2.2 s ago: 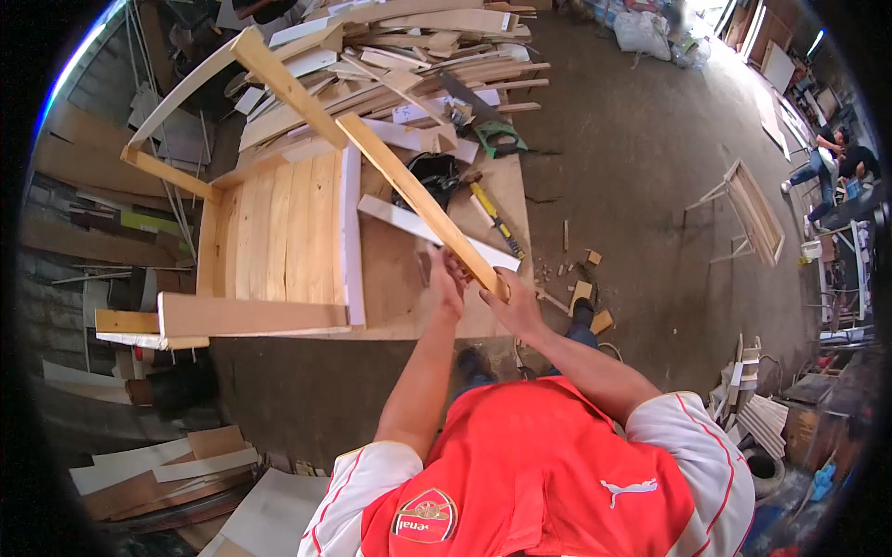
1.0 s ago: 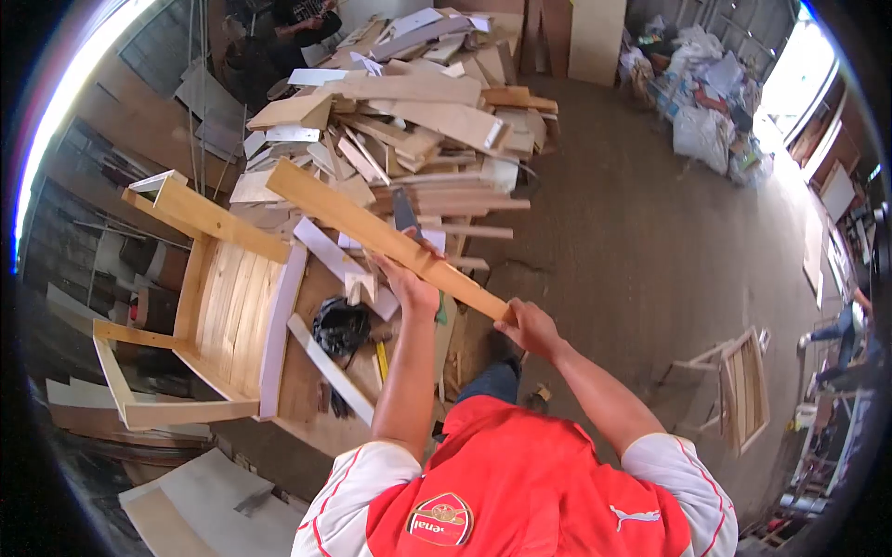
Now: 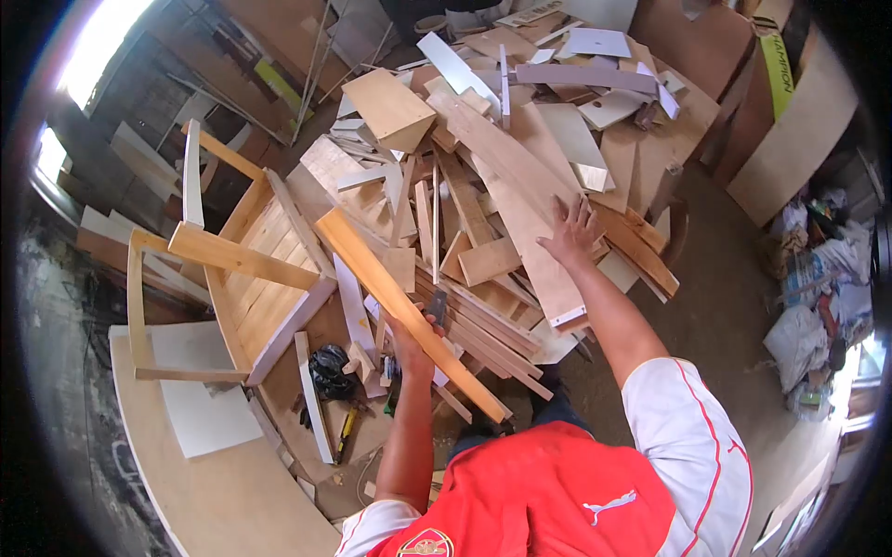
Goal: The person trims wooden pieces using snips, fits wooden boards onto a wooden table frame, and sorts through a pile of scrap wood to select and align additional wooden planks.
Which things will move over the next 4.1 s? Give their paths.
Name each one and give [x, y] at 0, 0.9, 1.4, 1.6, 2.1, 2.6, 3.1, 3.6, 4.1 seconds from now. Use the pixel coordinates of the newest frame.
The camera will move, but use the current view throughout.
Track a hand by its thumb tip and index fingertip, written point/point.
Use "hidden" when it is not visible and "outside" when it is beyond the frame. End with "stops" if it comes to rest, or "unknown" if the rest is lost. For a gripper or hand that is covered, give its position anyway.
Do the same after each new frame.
orange-toned wooden plank: [407, 315] [394, 340] [406, 329] [422, 318] [449, 289] [458, 289] [458, 299] [423, 309] [439, 305]
long plywood strip with end block: [509, 156] [498, 169] [542, 257] [530, 246] [468, 195] [469, 201] [469, 201] [428, 203] [417, 163]
plywood board with white end bracket: [534, 237] [534, 237] [534, 237] [534, 237] [534, 237] [534, 237] [497, 224] [453, 244] [448, 239]
white-faced plywood board: hidden hidden hidden hidden [558, 199] [554, 196] [507, 201] [465, 216] [462, 220]
wide pinkish-brown panel: [544, 139] [544, 139] [544, 139] [544, 139] [544, 139] [544, 139] [544, 139] [544, 139] [531, 176]
left hand: [382, 314]/[413, 305] [370, 339]/[406, 326] [382, 325]/[414, 318] [398, 311]/[430, 303] [426, 281]/[455, 277] [437, 280]/[465, 279] [466, 285]/[463, 291] [440, 302]/[439, 297] [471, 323]/[460, 311]
right hand: [542, 240]/[557, 194] [558, 267]/[568, 226] [590, 287]/[557, 289] [563, 300]/[555, 292] [481, 304]/[494, 267] [566, 222]/[591, 199] [527, 236]/[527, 229] [448, 289]/[463, 282] [531, 237]/[527, 241]

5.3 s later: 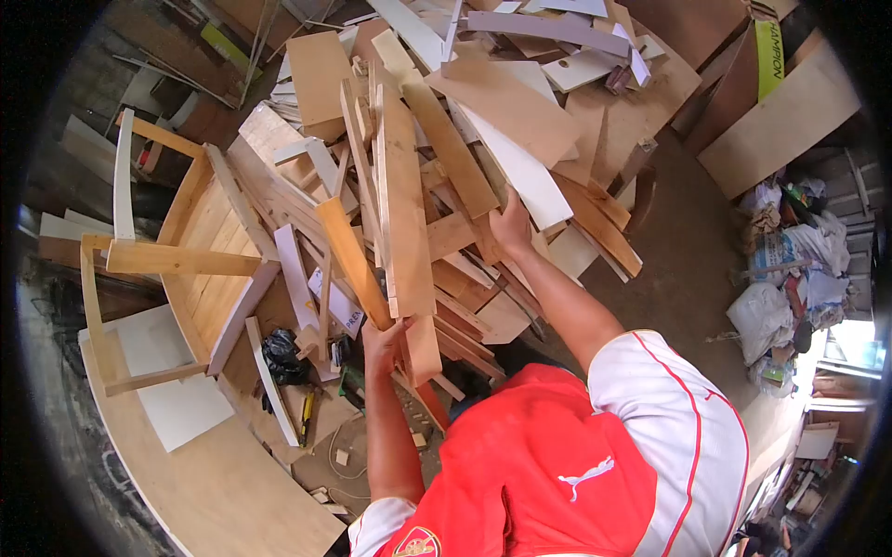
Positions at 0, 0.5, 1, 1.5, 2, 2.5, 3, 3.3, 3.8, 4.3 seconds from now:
orange-toned wooden plank: [378, 313] [377, 312] [371, 314] [359, 320] [373, 340] [480, 271] [479, 257] [450, 274] [406, 305] [376, 308]
pale yellow wooden plank: [446, 139] [441, 132] [450, 136] [463, 164] [469, 186] [483, 183] [483, 183] [473, 169] [487, 188] [498, 234]
left hand: [410, 318]/[401, 304] [409, 317]/[400, 305] [398, 319]/[390, 311] [385, 322]/[380, 318] [380, 340]/[387, 332] [490, 274]/[488, 271] [488, 254]/[489, 253] [463, 276]/[462, 270] [412, 310]/[416, 297] [363, 302]/[390, 289]
right hand: [495, 209]/[509, 185] [475, 207]/[494, 205] [490, 201]/[499, 206] [514, 245]/[528, 233] [536, 283]/[545, 275] [607, 256]/[624, 231] [590, 239]/[598, 220] [517, 252]/[529, 244] [535, 258]/[543, 234] [559, 322]/[552, 309]

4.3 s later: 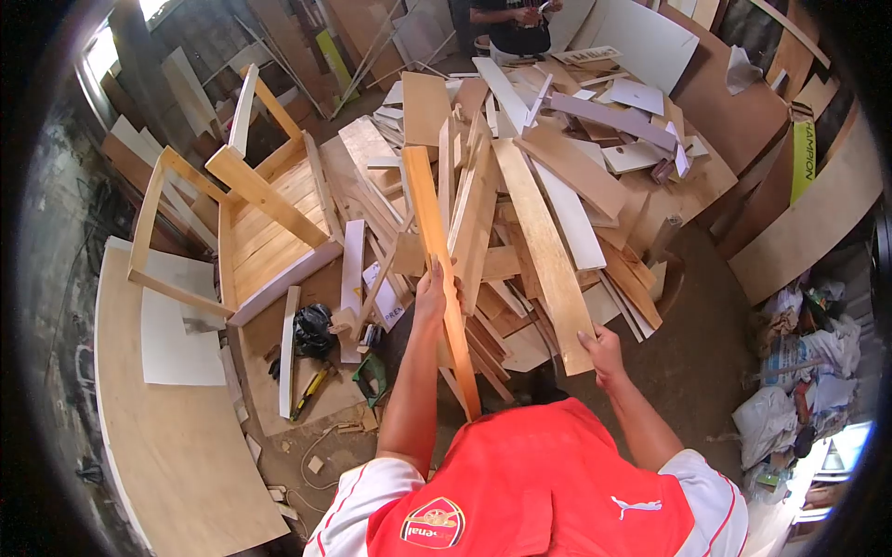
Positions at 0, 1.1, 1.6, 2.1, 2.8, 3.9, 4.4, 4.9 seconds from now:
orange-toned wooden plank: [440, 272] [439, 228] [435, 264] [432, 307] [405, 327] [417, 326] hidden hidden
pale yellow wooden plank: [545, 251] [485, 237] [433, 233] [420, 268] [421, 301] [426, 296] [428, 300] [434, 304]
left hand: [435, 260]/[455, 264] [442, 222]/[480, 211] [448, 267]/[483, 240] [333, 307]/[351, 263] [294, 314]/[312, 268] [305, 312]/[323, 260] [306, 336]/[326, 271] [321, 330]/[329, 280]
right hand: [579, 334]/[575, 324] [611, 344]/[613, 329] [553, 330]/[541, 260] [556, 350]/[532, 286] [568, 359]/[550, 299] [563, 358]/[544, 305] [560, 347]/[544, 302] [563, 348]/[545, 304]

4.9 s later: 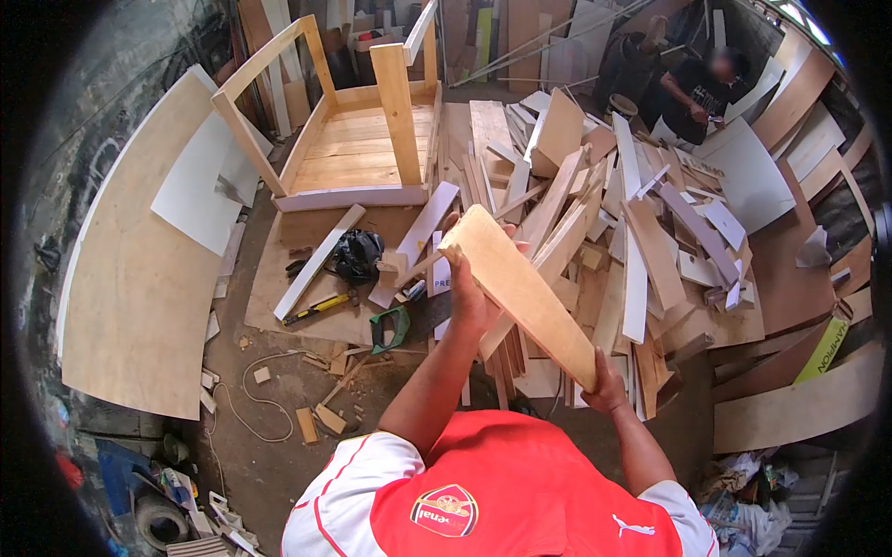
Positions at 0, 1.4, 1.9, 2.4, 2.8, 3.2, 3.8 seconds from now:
orange-toned wooden plank: hidden [340, 410] [270, 421] [190, 390] [184, 334] [177, 273] [199, 232]
pale yellow wooden plank: [523, 294] [323, 371] [247, 398] [179, 377] [177, 317] [179, 263] [205, 227]
left hand: [454, 254]/[470, 217] [296, 404]/[319, 366] [239, 393]/[249, 385] [177, 370]/[185, 366] [174, 311]/[183, 308] [174, 266]/[180, 264] [189, 244]/[197, 241]
right hand: [587, 391]/[598, 345] [432, 450]/[427, 423] [320, 439]/[326, 411] [229, 401]/[229, 373] [224, 347]/[229, 325] [217, 308]/[227, 296] [207, 270]/[215, 285]

